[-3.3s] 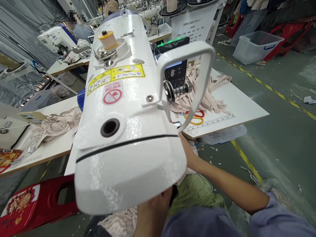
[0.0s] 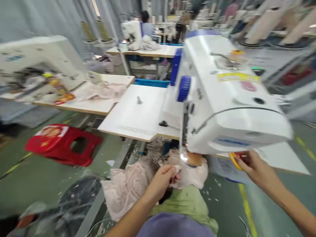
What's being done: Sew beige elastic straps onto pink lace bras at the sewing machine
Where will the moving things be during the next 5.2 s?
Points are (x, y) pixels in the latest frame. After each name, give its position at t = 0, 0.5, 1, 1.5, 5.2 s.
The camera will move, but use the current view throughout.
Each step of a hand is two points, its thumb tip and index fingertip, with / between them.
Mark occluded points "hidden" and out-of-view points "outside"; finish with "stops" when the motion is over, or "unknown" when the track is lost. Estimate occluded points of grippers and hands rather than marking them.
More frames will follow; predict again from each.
red and yellow scissors: (236, 159) (204, 194) (210, 201) (199, 193) (240, 136)
pink lace bra: (188, 172) (198, 177) (197, 178) (194, 175) (200, 166)
left hand: (181, 166)/(180, 175) (188, 170)/(184, 179) (185, 169)/(182, 178) (186, 170)/(181, 179) (192, 173)/(193, 155)
right hand: (236, 163)/(237, 164) (209, 203)/(202, 188) (216, 212)/(206, 192) (201, 197)/(193, 183) (205, 140)/(203, 139)

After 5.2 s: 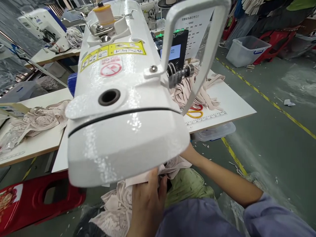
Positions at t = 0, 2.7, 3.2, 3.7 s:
pink lace bra: (160, 170) (122, 210) (115, 203) (115, 203)
pink lace bra: hidden (170, 163) (177, 214) (201, 195)
left hand: (162, 176)/(156, 157) (108, 218)/(110, 222) (157, 198)/(153, 188) (175, 169)/(172, 178)
right hand: (161, 134)/(161, 133) (180, 170)/(178, 165) (178, 232)/(158, 216) (205, 120)/(200, 112)

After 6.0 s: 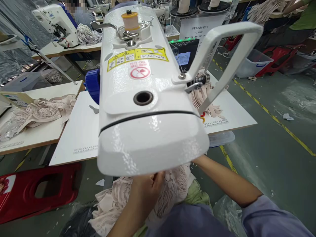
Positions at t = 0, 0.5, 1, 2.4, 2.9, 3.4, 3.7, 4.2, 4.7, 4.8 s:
pink lace bra: (170, 188) (172, 189) (174, 184) (177, 175) (176, 174) (178, 174) (173, 173) (163, 178) stops
left hand: (161, 168)/(166, 160) (158, 167)/(163, 158) (160, 165)/(165, 159) (166, 177)/(163, 166) (169, 174)/(168, 160) (168, 172)/(168, 158) (162, 174)/(159, 161) (147, 161)/(144, 163) (152, 159)/(143, 160) (154, 158)/(143, 158)

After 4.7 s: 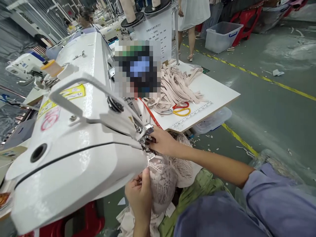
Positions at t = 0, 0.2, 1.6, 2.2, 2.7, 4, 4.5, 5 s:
pink lace bra: (161, 181) (162, 182) (180, 197) (183, 217) (176, 229) hidden hidden (175, 206)
left hand: (145, 169)/(139, 172) (146, 167)/(139, 170) (154, 181)/(150, 171) (174, 206)/(177, 214) (174, 230)/(181, 230) unknown
right hand: (149, 143)/(145, 143) (149, 143)/(146, 142) (203, 124)/(203, 126) (177, 205)/(180, 209) outside unknown

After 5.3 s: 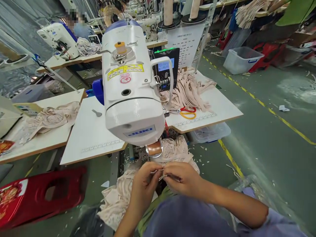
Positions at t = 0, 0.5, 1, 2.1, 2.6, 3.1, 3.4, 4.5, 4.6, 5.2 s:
pink lace bra: (162, 181) hidden hidden (165, 182) (167, 170) (162, 164) (157, 163) (167, 156) stops

